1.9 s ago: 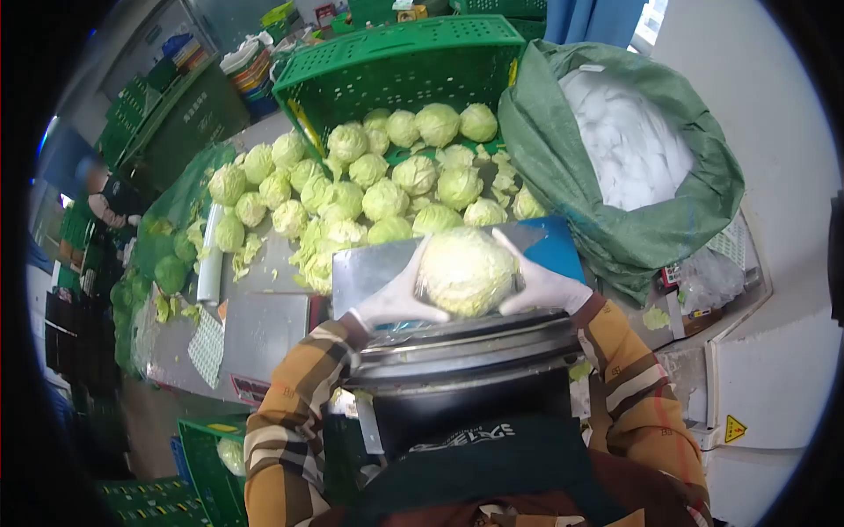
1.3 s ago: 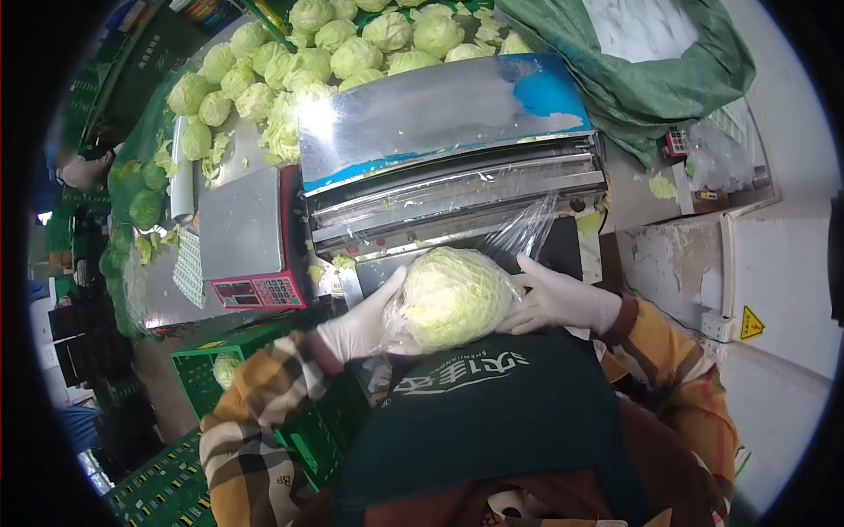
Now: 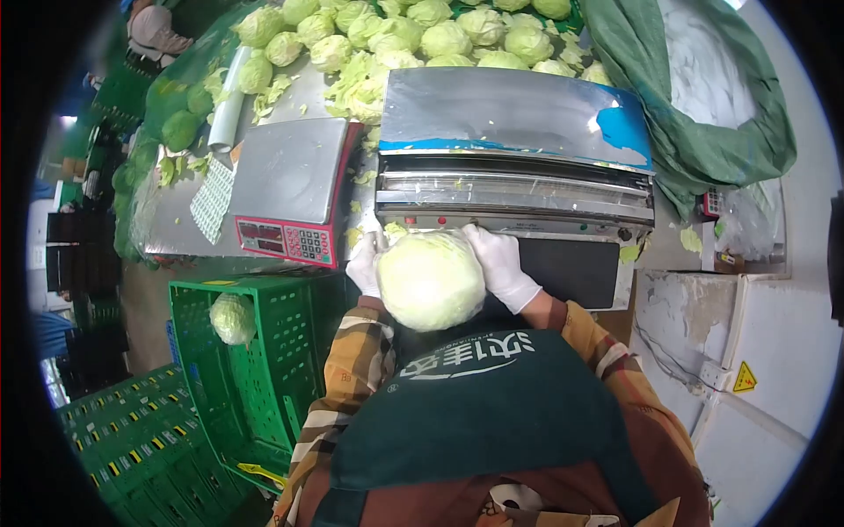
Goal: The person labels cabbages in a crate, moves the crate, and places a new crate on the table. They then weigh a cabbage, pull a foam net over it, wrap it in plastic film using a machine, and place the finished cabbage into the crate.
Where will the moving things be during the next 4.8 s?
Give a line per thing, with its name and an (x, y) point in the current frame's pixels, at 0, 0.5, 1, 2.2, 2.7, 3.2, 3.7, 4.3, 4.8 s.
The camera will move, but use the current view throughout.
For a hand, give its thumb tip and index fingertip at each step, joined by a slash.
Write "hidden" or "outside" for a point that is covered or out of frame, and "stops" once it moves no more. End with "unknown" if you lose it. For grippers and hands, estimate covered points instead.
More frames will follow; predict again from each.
pale green cabbage: (430, 279) (415, 348) (398, 370) (257, 383) (267, 366) stops
pale green cabbage: (260, 26) (260, 26) (260, 26) (260, 26) (260, 26) (259, 22) (243, 35) (269, 92) (298, 133)
left hand: (384, 235)/(378, 240) (431, 265)/(447, 261) (395, 294)/(420, 280) (232, 387)/(247, 368) (188, 186)/(170, 182) (275, 17)/(231, 24) (223, 32)/(237, 31) (241, 110)/(277, 73) (346, 156)/(330, 115)
right hand: (467, 240)/(465, 236) (416, 300)/(416, 286) (331, 339)/(339, 316) (366, 204)/(346, 228) (527, 105)/(503, 110) (564, 47)/(559, 53) (532, 52)/(524, 56) (485, 96)/(471, 89) (356, 146)/(349, 109)

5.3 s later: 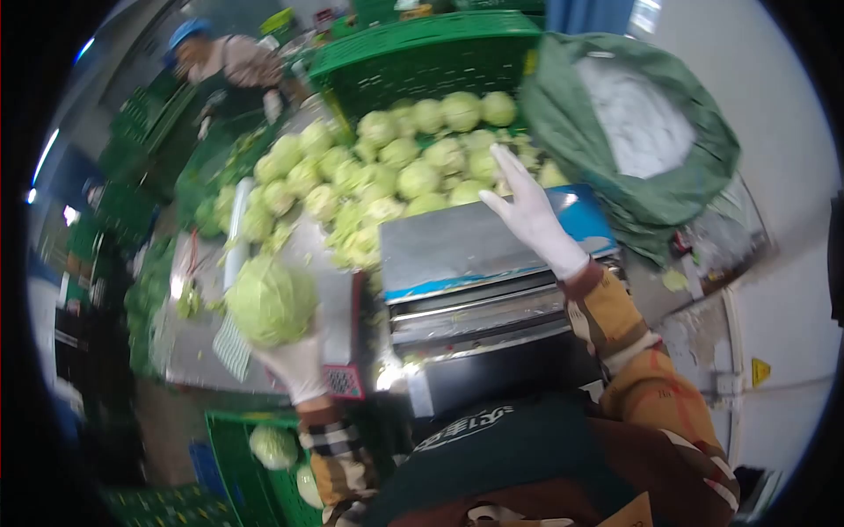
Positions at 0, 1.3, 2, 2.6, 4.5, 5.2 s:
pale green cabbage: (272, 300) (274, 328) stops
white foam net sleeve: hidden hidden (553, 132) (419, 421) (330, 406) (295, 342)
left hand: (278, 321)/(261, 293) (283, 336)/(256, 348) (393, 324)/(403, 313) (329, 373)/(327, 337) (264, 401)/(270, 386) (268, 371)/(271, 375)
right hand: (485, 187)/(495, 152) (610, 88)/(606, 90) (549, 203)/(530, 193) (357, 367)/(353, 356) (355, 389)/(350, 393) (280, 290)/(286, 289)

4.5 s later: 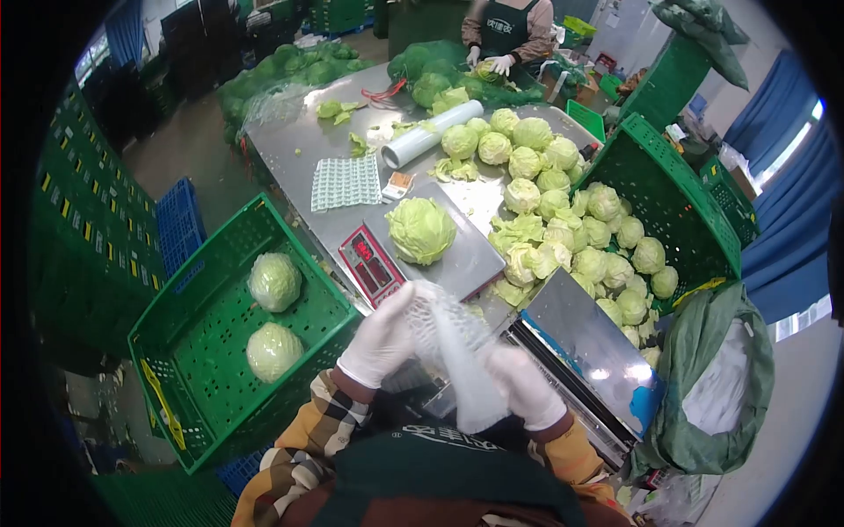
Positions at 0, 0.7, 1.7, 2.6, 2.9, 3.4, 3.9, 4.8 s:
pale green cabbage: (421, 231) (421, 231) (518, 328) (647, 371) (633, 373) (637, 372) (634, 379) (634, 379)
white foam net sleeve: (455, 353) (434, 259) (537, 314) (646, 367) (631, 370) (638, 373) (633, 378) (633, 378)
left hand: (409, 288)/(432, 286) (379, 248)/(370, 250) (513, 291)/(538, 299) (623, 355)/(620, 346) (603, 333)/(600, 334) (622, 347)/(612, 340) (592, 347)/(594, 316) (576, 399)/(573, 393)
right hand: (487, 363)/(468, 358) (482, 224)/(479, 226) (573, 262)/(541, 263) (658, 377)/(660, 352) (644, 379)/(645, 360) (658, 368)/(640, 361) (645, 401)/(653, 392) (653, 497)/(650, 488)

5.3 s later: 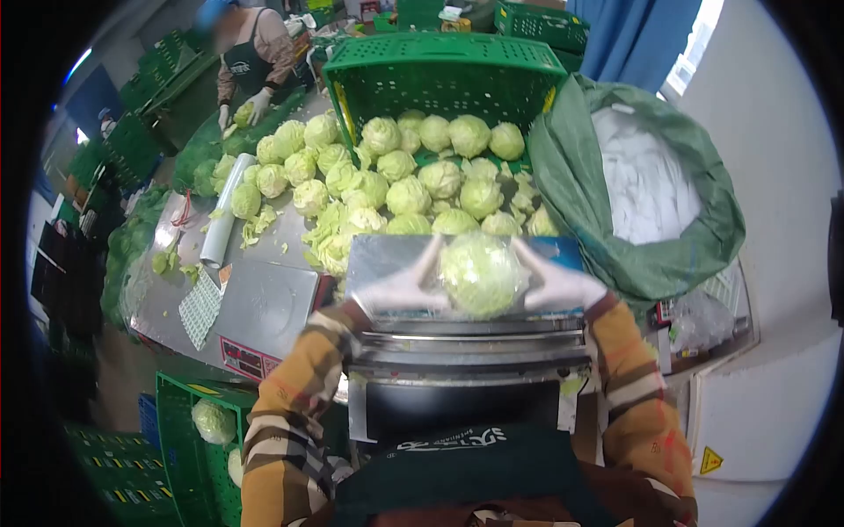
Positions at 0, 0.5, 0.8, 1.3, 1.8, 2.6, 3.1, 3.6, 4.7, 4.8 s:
pale green cabbage: (480, 274) (471, 379) (459, 434) (463, 426) (395, 431) (357, 475) (357, 485) (261, 459) (215, 461) (212, 461)
white foam net sleeve: (480, 274) (471, 380) (460, 435) (464, 429) (394, 433) (352, 479) (349, 493) (251, 467) (217, 465) (215, 465)
clear plastic film: (480, 279) (471, 371) (465, 426) (462, 421) (402, 429) (354, 471) (353, 486) (255, 464) (217, 465) (215, 465)
left hand: (449, 300)/(440, 233) (447, 350)/(449, 369) (428, 400)/(451, 428) (379, 418)/(384, 423) (295, 404)/(304, 414) (307, 373)/(318, 358) (304, 416)/(348, 401) (212, 466)/(229, 440) (229, 241)/(205, 235) (240, 226)/(214, 218)
right hand: (522, 305)/(512, 239) (523, 354)/(498, 360) (508, 418)/(478, 437) (538, 409)/(534, 408) (495, 397)/(495, 402) (336, 459)/(331, 445) (307, 481)/(294, 482) (298, 443)/(292, 413) (415, 336)/(405, 333) (431, 305)/(420, 302)

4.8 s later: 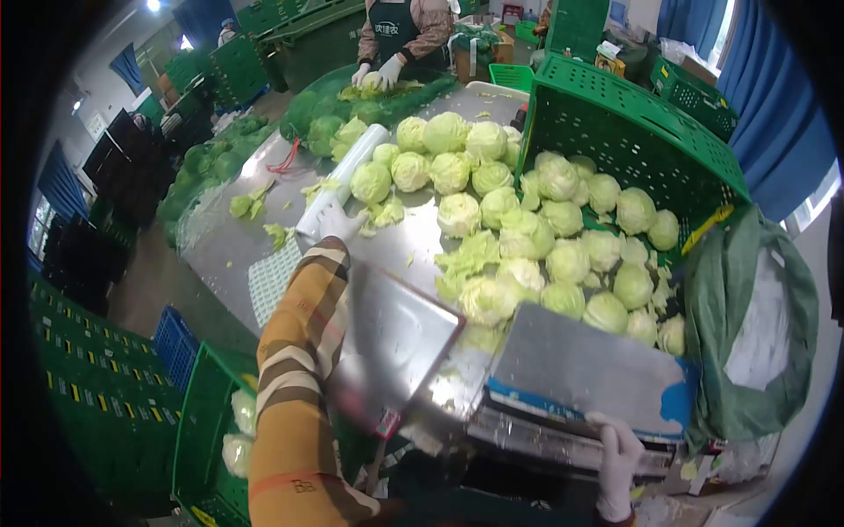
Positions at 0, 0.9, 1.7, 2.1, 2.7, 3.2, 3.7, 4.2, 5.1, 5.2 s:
small pale green cabbage: (371, 183) (372, 232) (490, 315) (489, 300) (379, 321) (366, 326) (400, 331) (362, 313) stops
white foam net sleeve: hidden hidden hidden hidden hidden hidden hidden (676, 485) (410, 464) (430, 418)
left hand: (365, 218)/(332, 195) (355, 237)/(363, 221) (461, 340)/(421, 303) (507, 284)/(491, 268) (352, 310)/(375, 301) (364, 327)/(338, 305) (402, 323)/(386, 292) (635, 413)/(641, 376) (312, 435)/(338, 448) (380, 465)/(391, 441)
right hand: (606, 430)/(595, 421) (616, 395)/(611, 389) (613, 425)/(614, 408) (621, 413)/(620, 402) (586, 412)/(583, 402) (738, 343)/(736, 336) (764, 303)/(766, 295) (684, 405)/(679, 395) (446, 453)/(429, 438) (453, 372)/(438, 364)

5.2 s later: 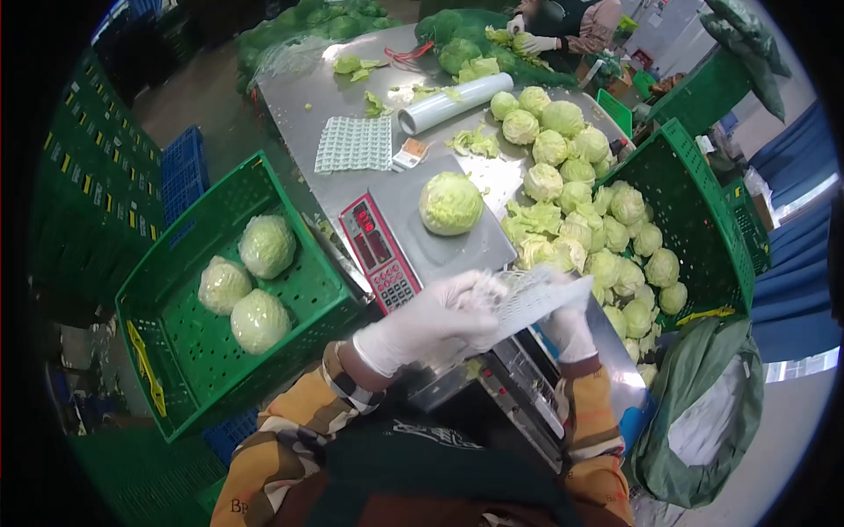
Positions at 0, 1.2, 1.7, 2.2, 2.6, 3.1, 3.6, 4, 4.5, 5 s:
small pale green cabbage: (451, 203) (488, 339) (612, 367) (615, 388) (614, 389) (614, 389) (614, 389) (614, 389) (614, 389) (563, 451)
white foam net sleeve: (517, 303) (497, 325) (604, 366) (609, 381) (611, 385) (611, 385) (611, 385) (611, 385) (611, 385) (561, 449)
clear plastic film: hidden hidden hidden hidden (564, 421) (564, 421) (574, 420) (575, 448) (635, 380) (574, 453)
left hand: (496, 314)/(505, 299) (463, 293)/(492, 293) (591, 346)/(596, 337) (611, 345)/(599, 346) (514, 356)/(544, 367) (536, 370)/(546, 362) (542, 370)/(550, 364) (529, 410)/(536, 405) (638, 334)/(639, 314) (586, 447)/(563, 436)
right hand: (538, 279)/(525, 269) (566, 283)/(548, 281) (656, 392)/(646, 362) (634, 407)/(632, 396) (612, 475)/(611, 455) (596, 461)/(599, 449) (603, 464)/(604, 453) (602, 484)/(593, 485) (663, 402)/(678, 387) (603, 466)/(578, 452)

